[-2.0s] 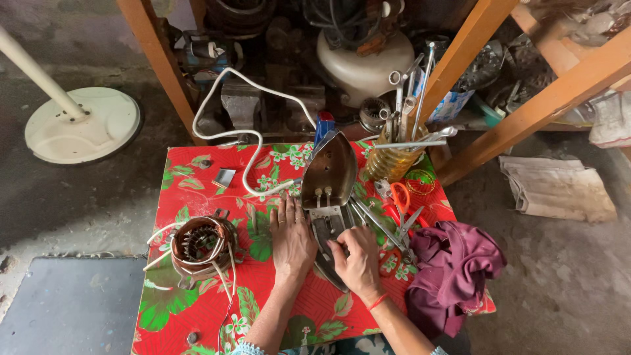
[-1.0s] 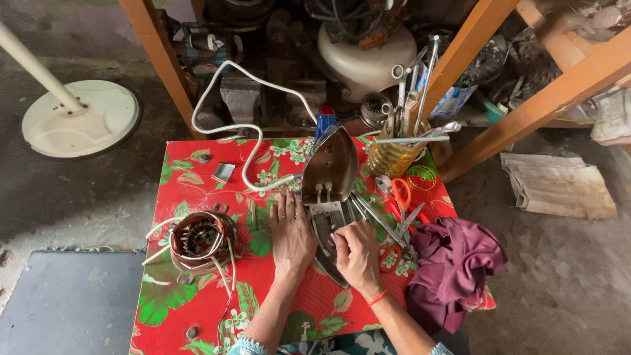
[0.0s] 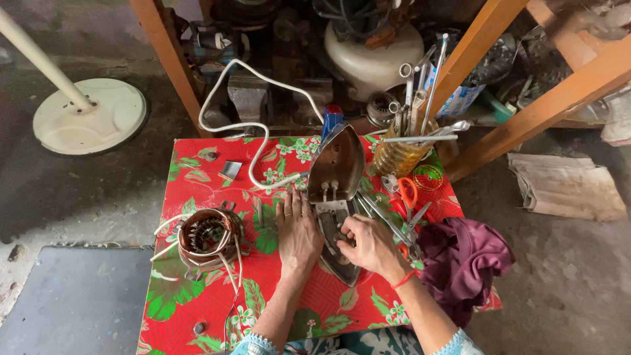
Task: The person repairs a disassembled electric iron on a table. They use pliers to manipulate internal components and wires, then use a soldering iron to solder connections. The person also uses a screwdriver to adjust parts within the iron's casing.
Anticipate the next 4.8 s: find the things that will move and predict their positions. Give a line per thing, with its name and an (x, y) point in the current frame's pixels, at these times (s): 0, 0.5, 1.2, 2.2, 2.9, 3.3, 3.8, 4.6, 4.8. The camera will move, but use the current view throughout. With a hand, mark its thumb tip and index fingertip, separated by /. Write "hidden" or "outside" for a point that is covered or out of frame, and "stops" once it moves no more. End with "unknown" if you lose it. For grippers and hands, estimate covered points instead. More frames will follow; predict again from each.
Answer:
dark gray slotted pressure plate: (332, 228) (332, 228) (332, 228) (332, 228) (335, 232) (336, 231) (334, 231) (394, 220) (386, 225)
round metal washer: (341, 238) (341, 237) (384, 235) hidden hidden hidden hidden (377, 248) (377, 248)
right hand: (340, 244)/(348, 233) (341, 246)/(348, 232) (386, 243)/(392, 228) (341, 252)/(334, 197) (344, 254)/(333, 208) (344, 255)/(334, 210) (339, 219)/(343, 218) (401, 210)/(404, 209) (389, 214)/(396, 209)

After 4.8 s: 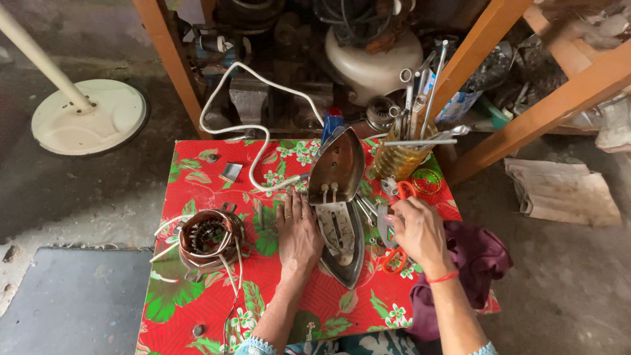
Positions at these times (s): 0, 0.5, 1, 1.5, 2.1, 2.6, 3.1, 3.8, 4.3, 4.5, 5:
iron top cover with blue handle and cord: (336, 166) (336, 166) (336, 166) (346, 162) (323, 161) (314, 162) stops
pale mica heating element: (336, 229) (336, 229) (350, 213) (355, 201) (357, 200) (350, 200) (341, 196) (325, 194) (322, 187) (331, 190) (319, 179)
left hand: (315, 218)/(300, 195) (313, 215)/(303, 193) (317, 194)/(296, 171) (331, 163)/(322, 166) (305, 165)/(307, 169) (311, 179)/(309, 178) (308, 187)/(298, 168) (308, 186)/(302, 171) (307, 190)/(296, 170) (306, 190)/(296, 170) (304, 185)/(303, 174)
right hand: (390, 217)/(397, 211) (333, 243)/(351, 203) (326, 233)/(356, 199) (328, 228)/(359, 195) (336, 232)/(365, 189) (348, 219)/(354, 199) (353, 213)/(349, 197) (362, 198)/(353, 193) (359, 206)/(346, 185) (341, 223)/(342, 195) (338, 196)/(334, 188)

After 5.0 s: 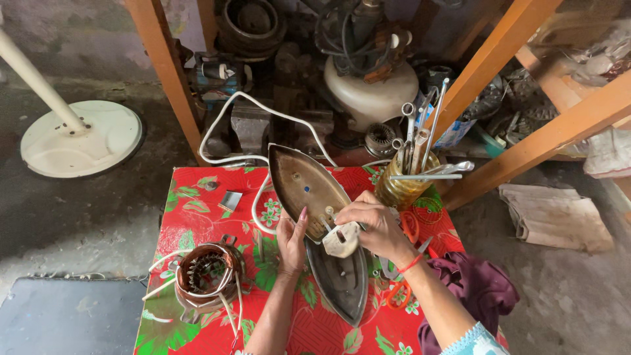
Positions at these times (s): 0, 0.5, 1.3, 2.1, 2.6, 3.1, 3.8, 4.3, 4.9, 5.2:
iron top cover with blue handle and cord: (309, 189) (305, 190) (300, 187) (310, 184) (314, 183) (319, 185) (322, 190) stops
pale mica heating element: (341, 240) (333, 227) (325, 207) (342, 229) (346, 235) (348, 250) (349, 261) (345, 262) (350, 261) (350, 256)
left hand: (304, 214)/(302, 202) (300, 215)/(297, 199) (304, 213)/(302, 202) (313, 217)/(304, 199) (318, 223)/(307, 198) (327, 219)/(314, 196) (327, 217)/(318, 199) (324, 215)/(319, 203) (328, 218)/(323, 205) (323, 213)/(318, 202)
right hand: (340, 229)/(336, 221) (343, 226)/(336, 217) (335, 211)/(330, 201) (364, 219)/(343, 211) (337, 204)/(335, 176) (335, 217)/(335, 189) (339, 224)/(342, 203) (330, 213)/(337, 197) (335, 208)/(344, 196) (373, 215)/(371, 219)

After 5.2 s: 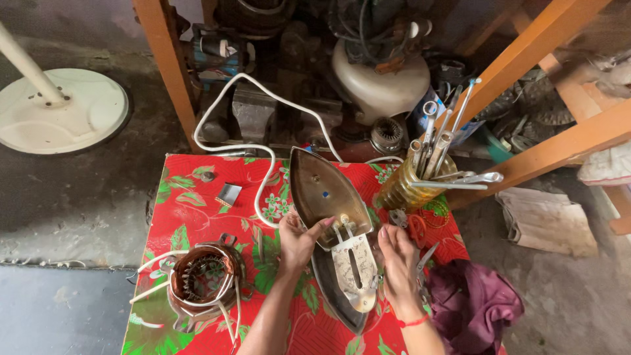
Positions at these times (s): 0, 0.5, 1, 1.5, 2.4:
right hand: (382, 227)/(378, 230) (357, 257)/(354, 258) (359, 256)/(357, 258) (365, 244)/(355, 242) (372, 241)/(370, 239)

